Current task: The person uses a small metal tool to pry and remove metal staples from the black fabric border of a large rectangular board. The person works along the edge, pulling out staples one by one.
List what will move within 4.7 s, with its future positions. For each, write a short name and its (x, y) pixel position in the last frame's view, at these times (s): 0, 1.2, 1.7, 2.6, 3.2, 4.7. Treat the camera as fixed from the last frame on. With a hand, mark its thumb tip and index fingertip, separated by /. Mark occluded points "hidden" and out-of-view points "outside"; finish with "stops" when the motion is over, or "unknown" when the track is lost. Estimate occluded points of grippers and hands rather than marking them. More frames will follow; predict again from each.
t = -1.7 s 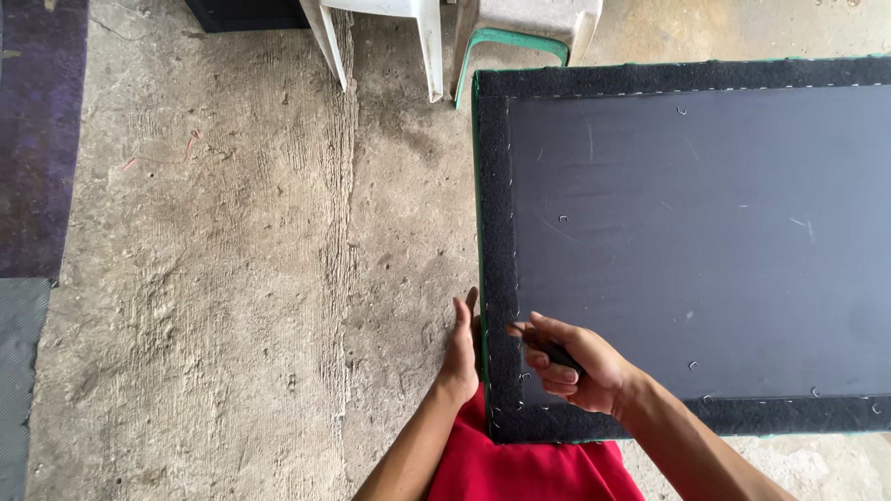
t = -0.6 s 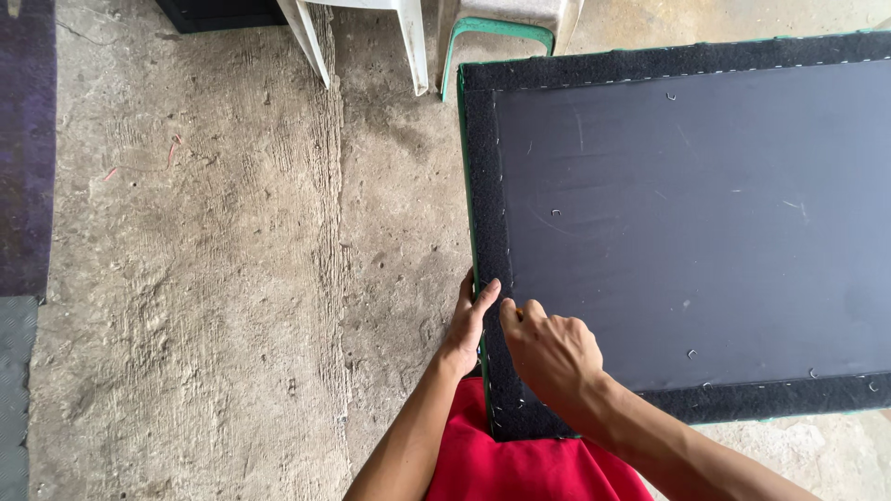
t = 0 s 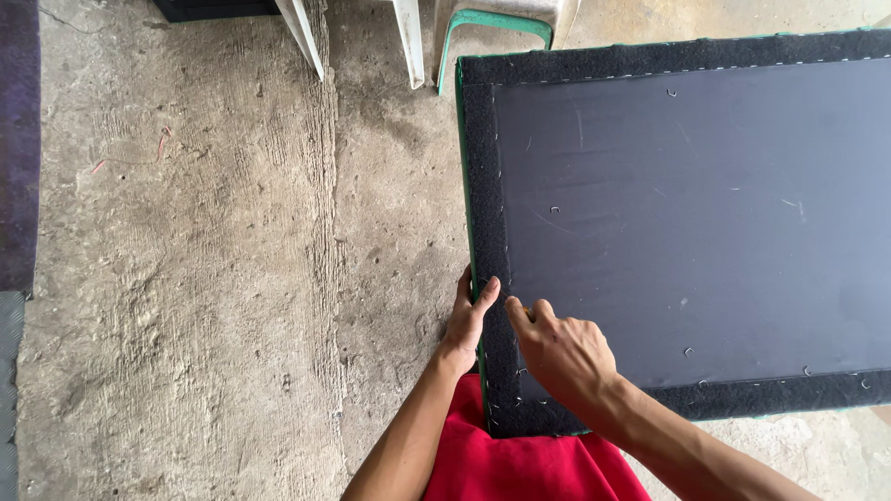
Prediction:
metal staple remover with dark handle: (523, 310) (517, 309) (524, 302) (514, 296) (514, 315) (555, 264)
left hand: (498, 281)/(482, 262) (494, 283)/(479, 268) (503, 291)/(484, 269) (503, 282)/(487, 271) (457, 274)/(487, 263) (534, 250)/(485, 220)
right hand: (527, 331)/(517, 293) (531, 324)/(509, 292) (542, 327)/(524, 294) (527, 322)/(518, 298) (523, 323)/(519, 326) (570, 288)/(558, 260)

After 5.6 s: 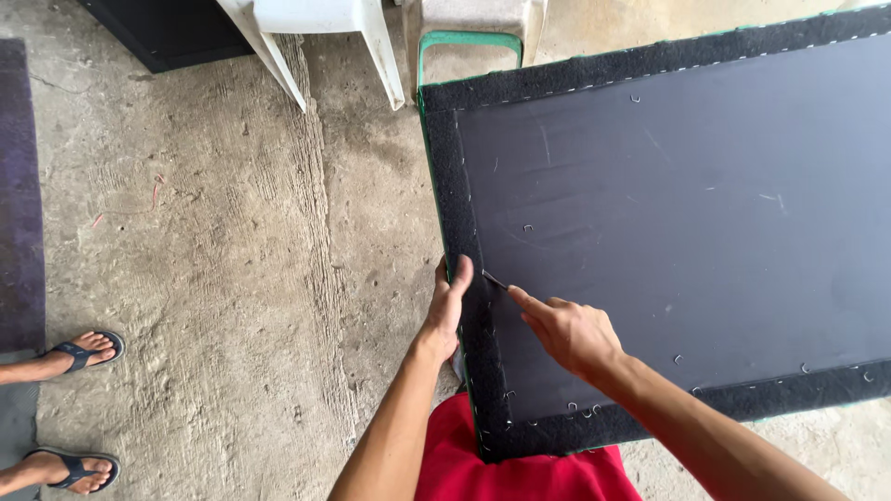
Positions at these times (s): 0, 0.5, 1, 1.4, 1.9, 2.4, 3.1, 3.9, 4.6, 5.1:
metal staple remover with dark handle: (508, 289) (515, 296) (491, 304) (496, 308) (472, 304) (500, 306) (500, 302) (489, 290) (496, 300) (506, 299)
left hand: (465, 262)/(448, 257) (427, 273)/(471, 272) (468, 290)/(462, 271) (469, 289)/(462, 270) (461, 284)/(455, 274) (476, 288)/(463, 272) stops
right hand: (526, 318)/(512, 286) (523, 304)/(512, 288) (493, 322)/(483, 293) (505, 325)/(486, 291) (481, 323)/(486, 306) (517, 320)/(493, 290) (515, 318)/(494, 290) (501, 313)/(488, 286) (502, 313)/(509, 291) (511, 313)/(516, 297)

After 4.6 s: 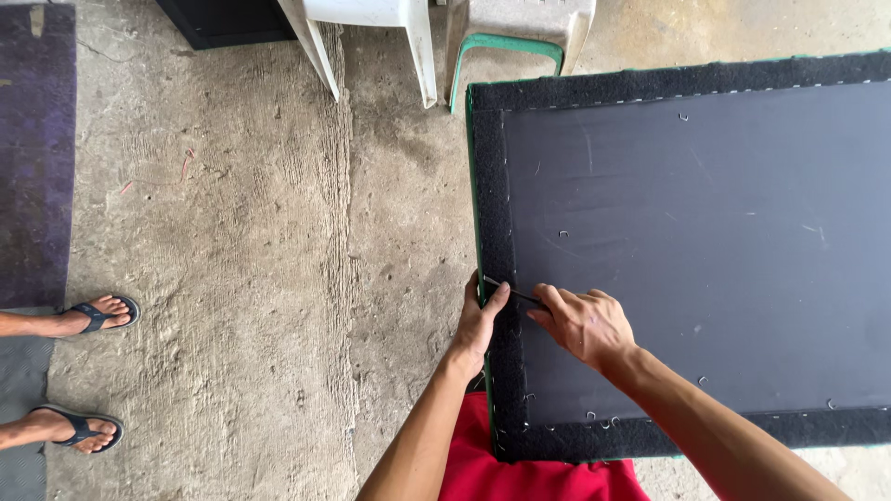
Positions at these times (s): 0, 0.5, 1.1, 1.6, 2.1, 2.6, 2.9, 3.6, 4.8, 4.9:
metal staple remover with dark handle: (526, 298) (537, 297) (531, 288) (557, 290) (539, 246) (531, 233) (534, 235) (533, 235) (531, 238) (525, 230)
left hand: (507, 284)/(487, 268) (508, 288)/(492, 269) (506, 285)/(488, 268) (479, 269)/(462, 261) (513, 236)/(478, 220) (513, 222)/(466, 211) (512, 217)/(475, 208) (514, 225)/(468, 212) (507, 228)/(468, 219) (507, 223)/(467, 215)
right hand: (531, 311)/(540, 289) (541, 311)/(547, 296) (526, 302)/(538, 260) (562, 299)/(572, 285) (551, 260)/(543, 244) (541, 256)/(536, 230) (551, 261)/(536, 229) (550, 257)/(538, 230) (547, 256)/(532, 232) (535, 244)/(526, 227)

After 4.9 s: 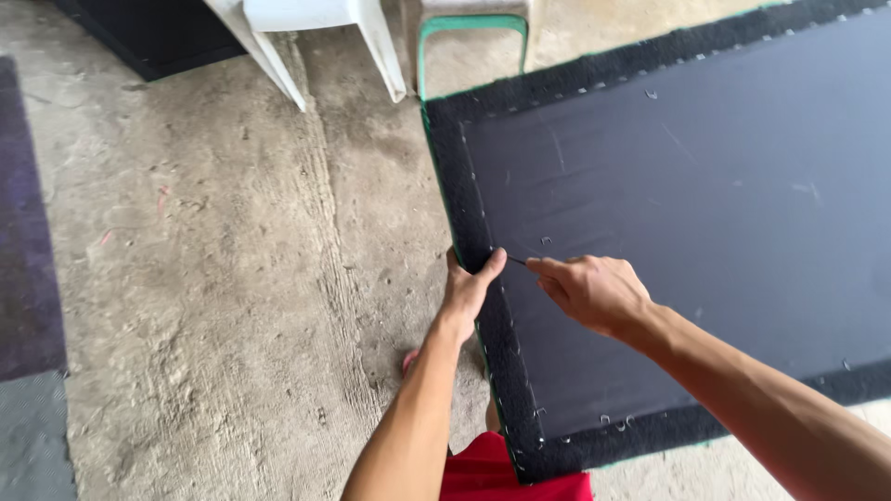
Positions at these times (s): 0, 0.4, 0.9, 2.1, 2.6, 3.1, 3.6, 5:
metal staple remover with dark handle: (526, 263) (535, 253) (532, 260) (543, 258) (539, 254) (548, 249) (554, 228) (537, 292)
left hand: (506, 253)/(461, 240) (473, 229)/(454, 226) outside (487, 248)/(451, 240) (493, 208)/(473, 209) (497, 213)/(483, 220) (483, 225)/(485, 237) (527, 271)/(508, 261)
right hand: (539, 279)/(527, 259) (546, 274)/(538, 251) (544, 283)/(537, 257) (555, 284)/(550, 261) (550, 269)/(544, 249) (548, 256)/(568, 245) (554, 244)/(565, 245) (551, 307)/(545, 282)

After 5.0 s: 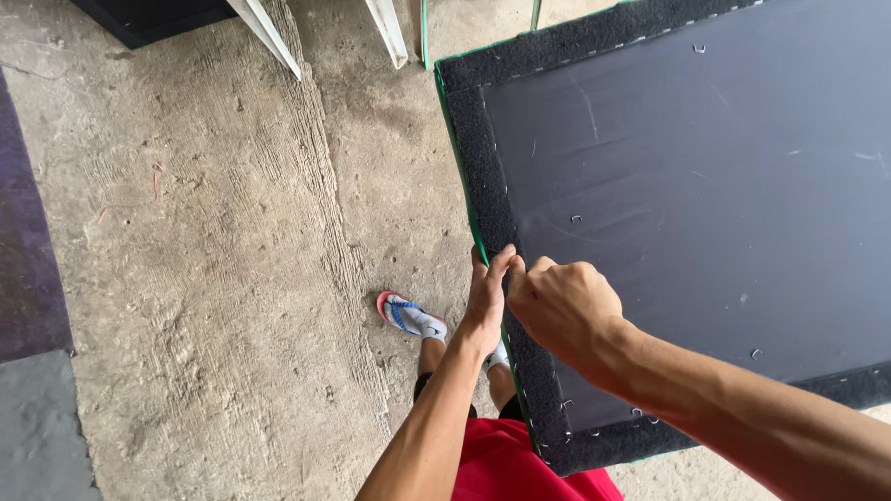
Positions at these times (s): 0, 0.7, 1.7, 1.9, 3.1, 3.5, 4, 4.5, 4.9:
metal staple remover with dark handle: (521, 271) (542, 266) (524, 254) (525, 257) (532, 269) (568, 289) (535, 245) (530, 256) (525, 254)
left hand: (510, 249)/(495, 237) (519, 251)/(490, 233) (514, 245)/(487, 229) (516, 247)/(485, 231) (517, 253)/(494, 235) (472, 237)/(481, 227) (517, 250)/(486, 219) (523, 242)/(485, 215) (524, 240)/(481, 216)
right hand: (535, 288)/(530, 260) (569, 285)/(526, 251) (543, 281)/(522, 251) (543, 280)/(523, 252) (534, 274)/(549, 270) (553, 272)/(545, 300) (553, 286)/(536, 239) (548, 290)/(535, 252) (541, 284)/(528, 249)

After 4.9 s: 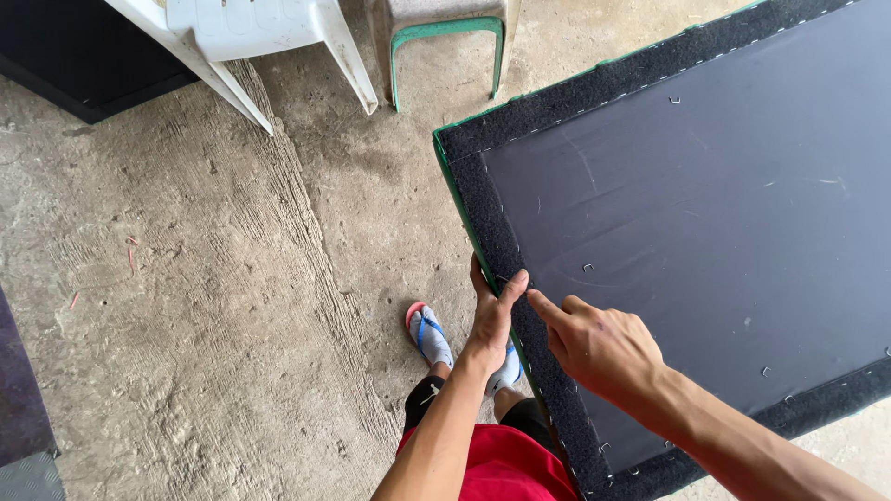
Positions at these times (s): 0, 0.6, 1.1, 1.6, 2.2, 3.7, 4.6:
metal staple remover with dark handle: (529, 292) (534, 305) (528, 298) (529, 297) (543, 302) (550, 280) (540, 278)
right hand: (548, 320)/(530, 286) (541, 320)/(523, 294) (551, 329)/(530, 292) (576, 339)/(534, 293) (547, 317)/(548, 287) (570, 307)/(558, 277) (567, 320)/(547, 273)

